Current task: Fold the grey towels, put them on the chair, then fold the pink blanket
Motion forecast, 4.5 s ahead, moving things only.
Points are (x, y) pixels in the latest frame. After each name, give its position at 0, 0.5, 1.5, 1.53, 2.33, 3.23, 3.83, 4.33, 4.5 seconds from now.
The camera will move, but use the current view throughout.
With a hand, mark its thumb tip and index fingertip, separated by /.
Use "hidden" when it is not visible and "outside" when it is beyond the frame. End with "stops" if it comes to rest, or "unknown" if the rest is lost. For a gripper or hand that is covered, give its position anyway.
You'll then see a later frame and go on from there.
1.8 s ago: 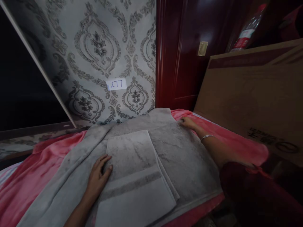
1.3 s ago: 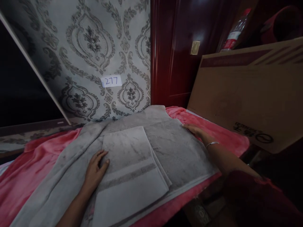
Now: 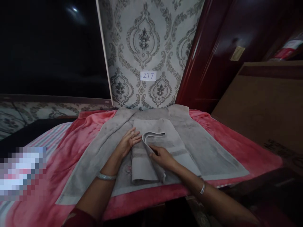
left hand: (134, 131)/(136, 128) (153, 138)/(156, 128) (151, 123)/(149, 119) (150, 123)/(149, 119) (149, 138)/(147, 133) (142, 141)/(144, 135) (140, 140)/(143, 133) (159, 136)/(161, 131) (157, 135)/(158, 129)
right hand: (150, 155)/(144, 148) (150, 169)/(145, 158) (157, 176)/(149, 163) (158, 175)/(149, 163) (157, 171)/(151, 170) (168, 156)/(162, 144) (161, 160)/(156, 147) (152, 163)/(146, 148) (153, 163)/(147, 149)

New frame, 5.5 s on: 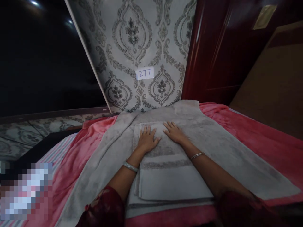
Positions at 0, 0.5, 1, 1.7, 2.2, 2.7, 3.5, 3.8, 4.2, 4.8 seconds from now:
left hand: (160, 138)/(155, 129) (154, 141)/(150, 131) (144, 166)/(145, 150) (143, 169)/(147, 163) (143, 169)/(147, 165) (144, 169)/(147, 163) (140, 165)/(144, 164) (140, 168)/(143, 165) (141, 168)/(142, 169) (157, 161)/(155, 144)
right hand: (163, 130)/(163, 124) (164, 130)/(164, 124) (162, 131)/(161, 125) (163, 127)/(161, 121) (146, 131)/(142, 126) (145, 132)/(144, 126) outside/(140, 191) (160, 207)/(152, 183) (152, 199)/(143, 188) (179, 178)/(179, 158)

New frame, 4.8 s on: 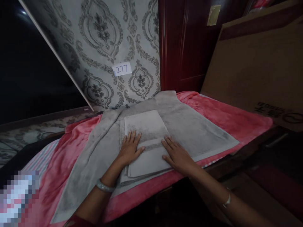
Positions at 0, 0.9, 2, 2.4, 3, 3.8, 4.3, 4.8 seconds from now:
grey towel with a striped border: (148, 143) (148, 143) (148, 143) (148, 143) (146, 144) (146, 142) (146, 140) (132, 128)
left hand: (143, 147)/(140, 134) (142, 136)/(137, 128) (134, 136)/(132, 134) (134, 136)/(132, 134) (123, 131)/(118, 128) (128, 131)/(127, 130) (126, 127)/(124, 126) (101, 130)/(102, 126)
right hand: (162, 156)/(161, 141) (156, 121)/(155, 115) (129, 129)/(125, 124) (130, 122)/(128, 117) (161, 119)/(163, 114) (156, 122)/(156, 118) (154, 117)/(154, 115) unknown

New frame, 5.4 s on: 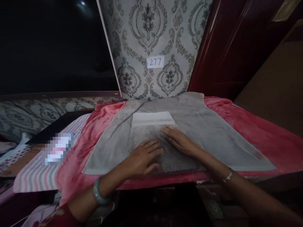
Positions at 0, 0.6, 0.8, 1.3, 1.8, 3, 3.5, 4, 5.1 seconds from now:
left hand: (156, 165)/(164, 151) (159, 175)/(168, 163) (159, 175)/(168, 163) (151, 176)/(154, 156) (146, 172)/(152, 156) (181, 139)/(175, 126) (143, 137)/(140, 127) (156, 132)/(152, 122) (150, 152)/(149, 138)
right hand: (169, 139)/(159, 131) (152, 127)/(148, 120) (152, 122)/(150, 116) (145, 142)/(141, 132) (161, 137)/(158, 127) (173, 137)/(170, 127) (174, 137)/(170, 128) (161, 129)/(159, 122) (160, 152)/(155, 140)

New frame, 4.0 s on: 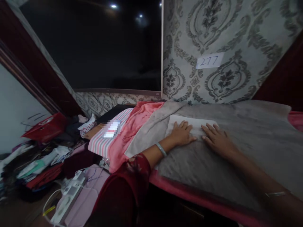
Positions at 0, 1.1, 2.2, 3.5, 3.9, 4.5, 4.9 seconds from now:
grey towel with a striped border: (196, 150) (196, 150) (195, 150) (189, 138) (299, 175) hidden hidden
left hand: (197, 138)/(192, 126) (187, 157)/(186, 142) (165, 135)/(168, 134) unknown
right hand: (203, 137)/(201, 128) (198, 162)/(193, 147) (235, 151)/(234, 140) (235, 143)/(233, 128) unknown

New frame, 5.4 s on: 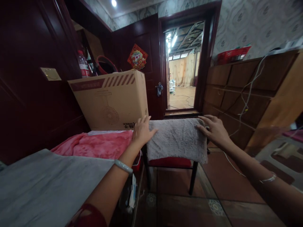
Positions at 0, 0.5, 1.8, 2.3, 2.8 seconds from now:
grey towel with a striped border: (176, 139) (176, 135) (159, 152) hidden hidden
left hand: (157, 129)/(152, 117) (163, 137)/(158, 123) outside unknown
right hand: (195, 126)/(195, 117) (187, 135)/(183, 119) unknown

